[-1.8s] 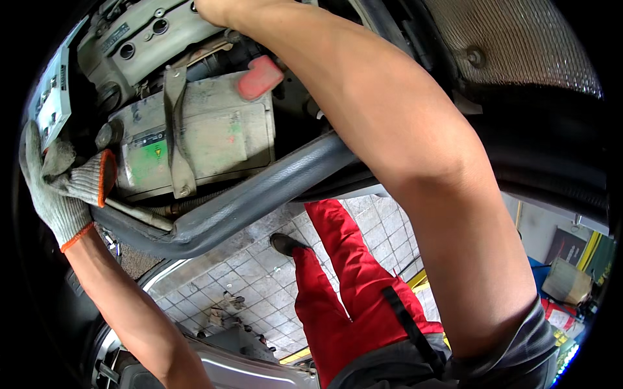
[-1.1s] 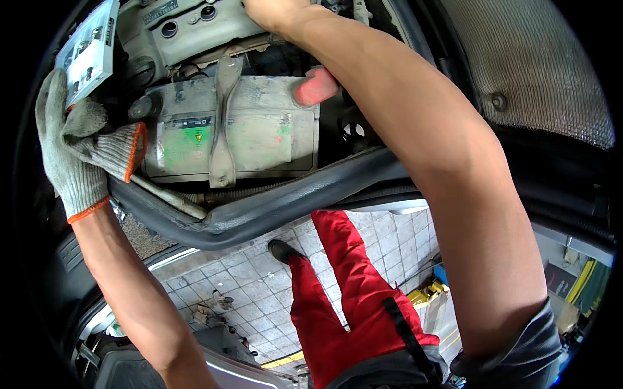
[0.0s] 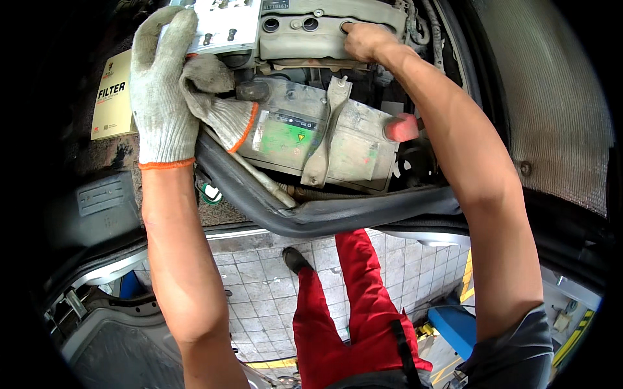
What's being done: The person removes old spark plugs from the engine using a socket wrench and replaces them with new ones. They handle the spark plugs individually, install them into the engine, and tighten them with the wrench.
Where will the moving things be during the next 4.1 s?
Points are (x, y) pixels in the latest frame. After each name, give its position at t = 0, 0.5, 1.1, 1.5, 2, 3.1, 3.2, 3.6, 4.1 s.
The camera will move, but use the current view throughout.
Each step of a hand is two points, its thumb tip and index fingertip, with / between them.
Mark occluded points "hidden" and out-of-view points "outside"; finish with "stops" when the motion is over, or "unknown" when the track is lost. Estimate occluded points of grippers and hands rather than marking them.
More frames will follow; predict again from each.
clear plastic spark plug box: (222, 24) (229, 15) (231, 15) (227, 19) (232, 14) outside (219, 4) (185, 194) (183, 378)
loose knit glove with orange cuff: (220, 107) (225, 103) (226, 104) (222, 108) (224, 109) (257, 121) (259, 148) (277, 301) outside
left hand: (184, 23)/(180, 11) (192, 19)/(192, 11) (185, 23)/(184, 14) (189, 21)/(187, 14) (194, 25)/(192, 21) (244, 35)/(228, 24) (233, 63)/(214, 47) (224, 257)/(206, 233) outside/(231, 384)
right hand: (352, 42)/(345, 34) (357, 45)/(352, 42) (351, 45)/(349, 42) (336, 37)/(355, 52) (319, 41)/(351, 50) (253, 18)/(280, 23) (239, 42)/(268, 43) (214, 194)/(233, 183) (220, 326)/(225, 300)

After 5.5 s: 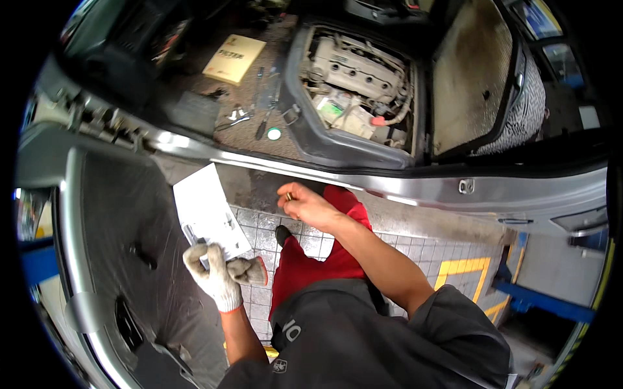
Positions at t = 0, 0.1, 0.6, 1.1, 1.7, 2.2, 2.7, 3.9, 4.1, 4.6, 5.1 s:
clear plastic spark plug box: (209, 214) (221, 206) (272, 165) (259, 186) (260, 184) (257, 186) (254, 187) (247, 181) (251, 185) (262, 181) (256, 168)
loose knit glove with orange cuff: (247, 271) (255, 264) (291, 218) (281, 233) (279, 227) (278, 229) (279, 226) (272, 222) (275, 225) (279, 220) (282, 207)
new spark plug: (289, 196) (311, 185) (362, 73) (334, 70) hidden hidden hidden hidden hidden hidden hidden
new spark plug: (232, 223) (241, 217) (287, 185) (280, 207) (279, 203) (277, 206) (274, 205) (260, 201) (267, 204) (280, 196) (278, 175)
left hand: (214, 249)/(205, 253) (223, 240)/(215, 243) (265, 197)/(253, 199) (254, 218)/(234, 210) (256, 212)/(238, 211) (252, 214)/(238, 214) (255, 215)/(241, 217) (247, 205)/(228, 202) (250, 209)/(231, 210) (258, 209)/(246, 208) (267, 199)/(255, 199)
right hand: (285, 201)/(281, 193) (308, 180)/(302, 169) (357, 78)/(355, 76) (337, 74)/(340, 75) (338, 72)/(337, 70) (339, 74)/(338, 69) (342, 75)/(340, 73) (337, 85)/(338, 85) (339, 85)/(340, 86) (335, 81)/(337, 83) (282, 163)/(281, 152)

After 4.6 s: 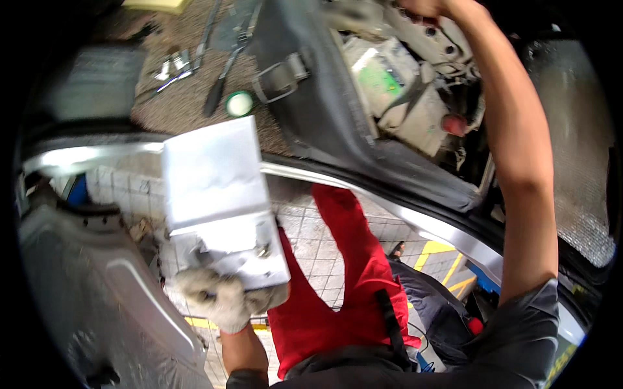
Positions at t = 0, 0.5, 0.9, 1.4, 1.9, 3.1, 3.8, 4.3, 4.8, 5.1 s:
clear plastic spark plug box: (222, 214) (213, 192) (220, 196) (251, 190) (278, 186) (292, 186) (278, 193) (293, 190) (293, 190) (248, 206)
loose knit glove with orange cuff: (268, 298) (275, 292) (278, 299) (283, 301) (286, 302) hidden hidden hidden hidden (254, 314)
new spark plug: (262, 243) (258, 225) (258, 256) (275, 257) (275, 250) (273, 256) (266, 264) (282, 258) (285, 263) (281, 269)
left hand: (227, 280)/(204, 280) (242, 276)/(219, 281) (248, 283)/(228, 289) (271, 280)/(250, 278) (283, 288)/(286, 277) (280, 299)/(279, 283) (270, 306)/(266, 296) (279, 301)/(278, 289) (275, 299)/(274, 290) (245, 290)/(232, 286)
right hand: (371, 12)/(373, 16) (276, 253)/(270, 225) (267, 254)/(265, 238) (280, 270)/(273, 245) (276, 262)/(271, 247) (276, 271)/(264, 256) (266, 275)/(258, 254) (280, 266)/(277, 243) (290, 266)/(281, 249) (285, 275)/(267, 263)

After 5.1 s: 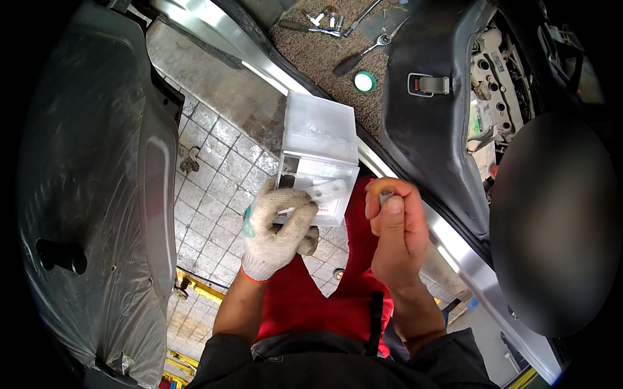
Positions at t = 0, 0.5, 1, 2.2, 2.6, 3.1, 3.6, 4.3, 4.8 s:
clear plastic spark plug box: (319, 160) (319, 161) (318, 165) (235, 178) (210, 197) stops
loose knit glove with orange cuff: (309, 241) (304, 243) (301, 245) (245, 224) (227, 225) (260, 187) (448, 52) (418, 32) (438, 59)
new spark plug: (386, 196) (351, 191) (366, 207) (333, 191) (347, 203) (397, 180) (479, 152) (511, 155) (501, 126)
left hand: (312, 215)/(307, 204) (302, 222)/(273, 170) (298, 220)/(267, 166) (226, 193)/(232, 194) (206, 206)/(218, 212) (248, 151)/(248, 151) (493, 36)/(496, 25) (455, 18)/(467, 16) (481, 45)/(478, 36)
right hand: (392, 200)/(373, 190) (352, 198)/(350, 183) (344, 197)/(350, 170) (328, 194)/(322, 179) (337, 207)/(338, 198) (401, 192)/(394, 169) (480, 164)/(478, 146) (505, 164)/(504, 158) (504, 133)/(502, 128)

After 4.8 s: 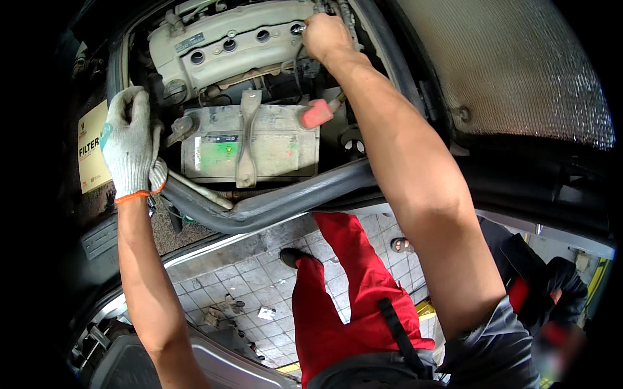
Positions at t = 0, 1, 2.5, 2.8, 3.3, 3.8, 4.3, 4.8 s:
loose knit glove with orange cuff: (158, 165) (166, 164) (167, 166) (166, 164) (169, 164) (182, 219) (252, 300) (272, 305)
left hand: (142, 99)/(138, 93) (151, 107)/(142, 90) (147, 110)/(140, 96) (146, 102)/(141, 94) (148, 100)/(145, 94) (121, 177)/(124, 167) (218, 314)/(211, 305) (287, 328)/(273, 325)
right hand: (311, 29)/(308, 26) (302, 29)/(302, 31) (284, 25)/(276, 26) (284, 26)/(276, 26) (288, 29)/(280, 28) (254, 160)/(254, 167) (277, 313)/(273, 301) (290, 312)/(293, 305)

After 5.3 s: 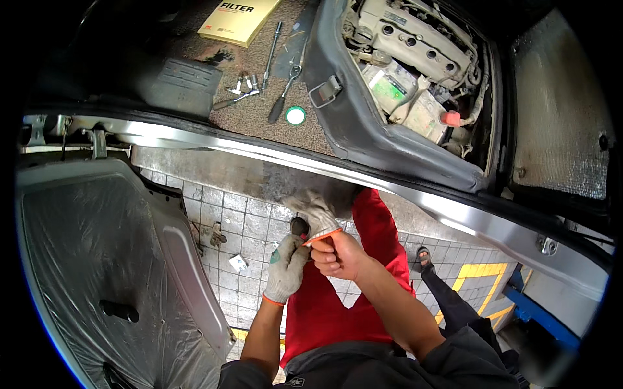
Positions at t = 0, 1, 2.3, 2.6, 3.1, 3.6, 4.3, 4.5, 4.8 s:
long metal socket extension: (272, 54) (272, 54) (385, 83) (381, 70) (392, 78) (373, 89) (373, 100) (379, 105) (373, 108)
left hand: (305, 252)/(308, 255) (291, 112)/(285, 115) (356, 7)/outside (357, 15)/outside (355, 22)/outside (358, 29)/(341, 2) (340, 15)/(316, 8) (346, 15)/(322, 7) (345, 17)/(321, 9)
right hand: (324, 229)/(329, 244) (346, 214)/(328, 227) (432, 103)/(430, 111) (417, 97)/(415, 98) (418, 79)/(416, 87) (394, 68)/(391, 75) (403, 72)/(397, 71) (405, 76)/(398, 75) (398, 81)/(393, 89)

